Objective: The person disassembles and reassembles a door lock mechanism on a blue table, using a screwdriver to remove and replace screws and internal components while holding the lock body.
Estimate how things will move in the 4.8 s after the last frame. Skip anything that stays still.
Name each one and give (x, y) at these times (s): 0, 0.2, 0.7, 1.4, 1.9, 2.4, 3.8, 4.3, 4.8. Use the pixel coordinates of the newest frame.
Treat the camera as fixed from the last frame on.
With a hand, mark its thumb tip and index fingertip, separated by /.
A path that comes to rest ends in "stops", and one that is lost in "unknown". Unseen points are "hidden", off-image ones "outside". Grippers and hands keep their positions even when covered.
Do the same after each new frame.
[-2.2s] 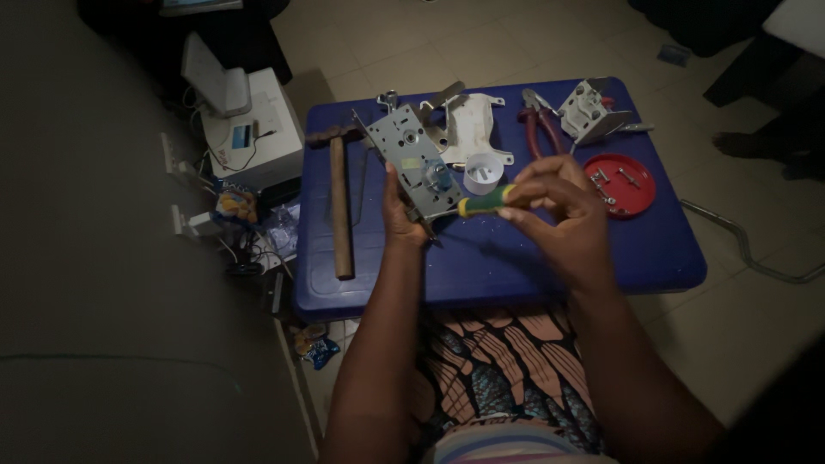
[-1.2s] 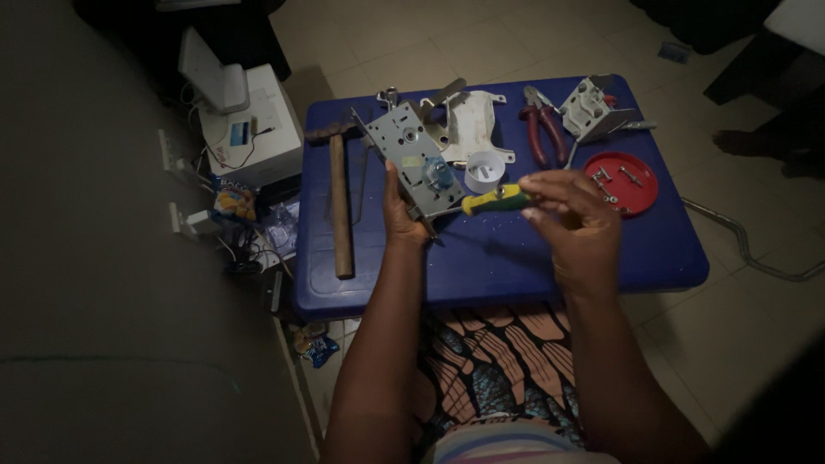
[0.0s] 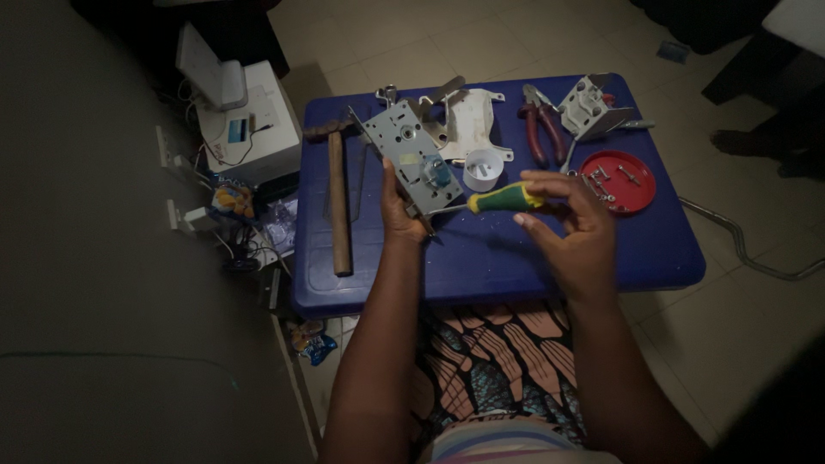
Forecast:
green and yellow screwdriver: (489, 201) (507, 206) (524, 220) (517, 217) (517, 217) (517, 217) (497, 217) stops
right hand: (519, 217)/(530, 191) (538, 216)/(553, 189) (556, 237)/(571, 225) (475, 335)/(470, 317) (447, 454)/(435, 451) (471, 385)/(455, 362) (508, 238)/(507, 210) stops

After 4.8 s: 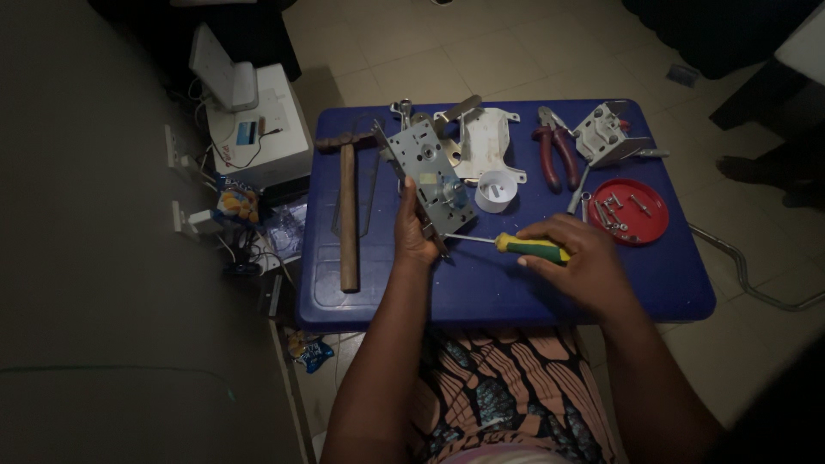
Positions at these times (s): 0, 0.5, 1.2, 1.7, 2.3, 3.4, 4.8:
right hand: (519, 266)/(521, 237) (510, 258)/(503, 236) (515, 231)/(534, 213) (526, 250)/(541, 219) (544, 244)/(561, 217) (535, 253)/(552, 223) (547, 241)/(555, 203)

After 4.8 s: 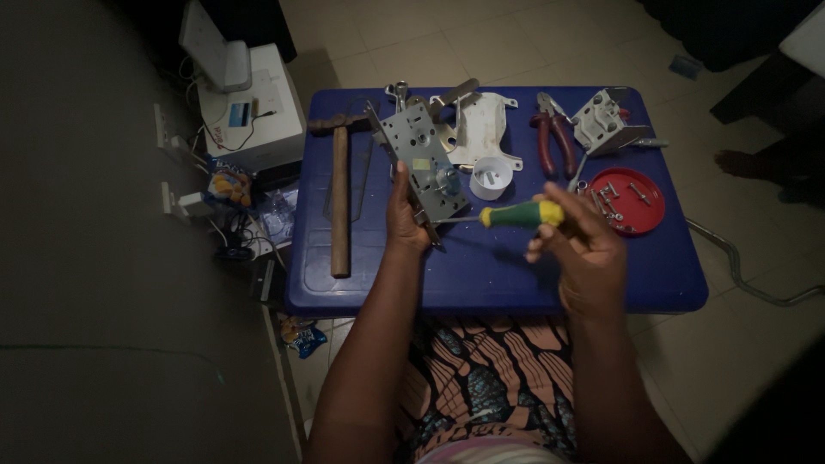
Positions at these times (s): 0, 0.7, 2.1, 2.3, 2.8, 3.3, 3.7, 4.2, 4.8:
green and yellow screwdriver: (500, 217) (507, 221) (573, 224) (557, 219) (539, 228) (535, 234) (537, 248) (535, 261) (532, 261)
right hand: (541, 228)/(550, 189) (535, 238)/(546, 201) (598, 239)/(598, 226) (569, 246)/(561, 201) (548, 198)/(523, 223) (530, 202)/(508, 183) (542, 191)/(523, 197) (558, 188)/(524, 196) (550, 187)/(527, 193)

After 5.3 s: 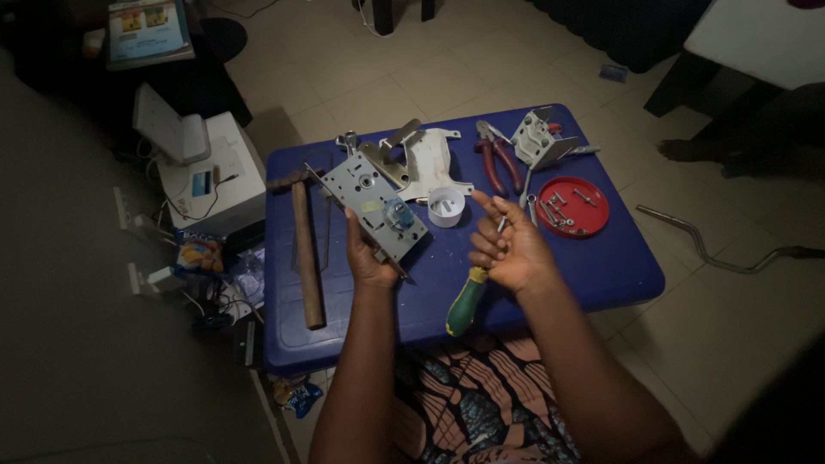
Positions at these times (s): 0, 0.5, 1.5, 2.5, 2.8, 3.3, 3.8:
green and yellow screwdriver: (476, 280) (469, 276) (500, 237) (478, 233) (469, 233) (466, 217) (457, 236)
right hand: (498, 199)/(478, 200) (497, 197)/(476, 194) (461, 168)/(454, 173) (455, 246)/(459, 223) (456, 254)/(463, 205) (471, 248)/(477, 204) (476, 251)/(482, 233)

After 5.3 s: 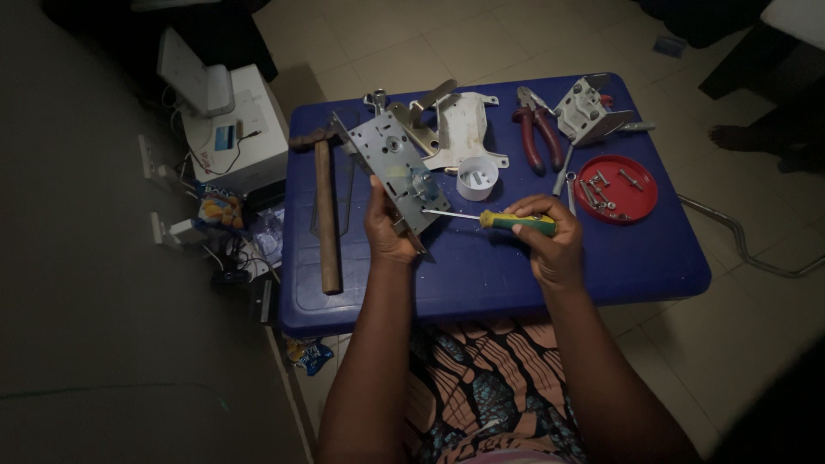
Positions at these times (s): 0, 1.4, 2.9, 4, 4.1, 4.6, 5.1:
green and yellow screwdriver: (495, 219) (472, 210) (481, 216) (485, 202) (483, 203) (490, 204) (486, 212)
right hand: (516, 232)/(523, 216) (501, 234)/(482, 227) (496, 208)/(497, 178) (518, 216)/(526, 178) (518, 218)/(523, 181) (529, 212)/(544, 185) (525, 217)/(529, 186)

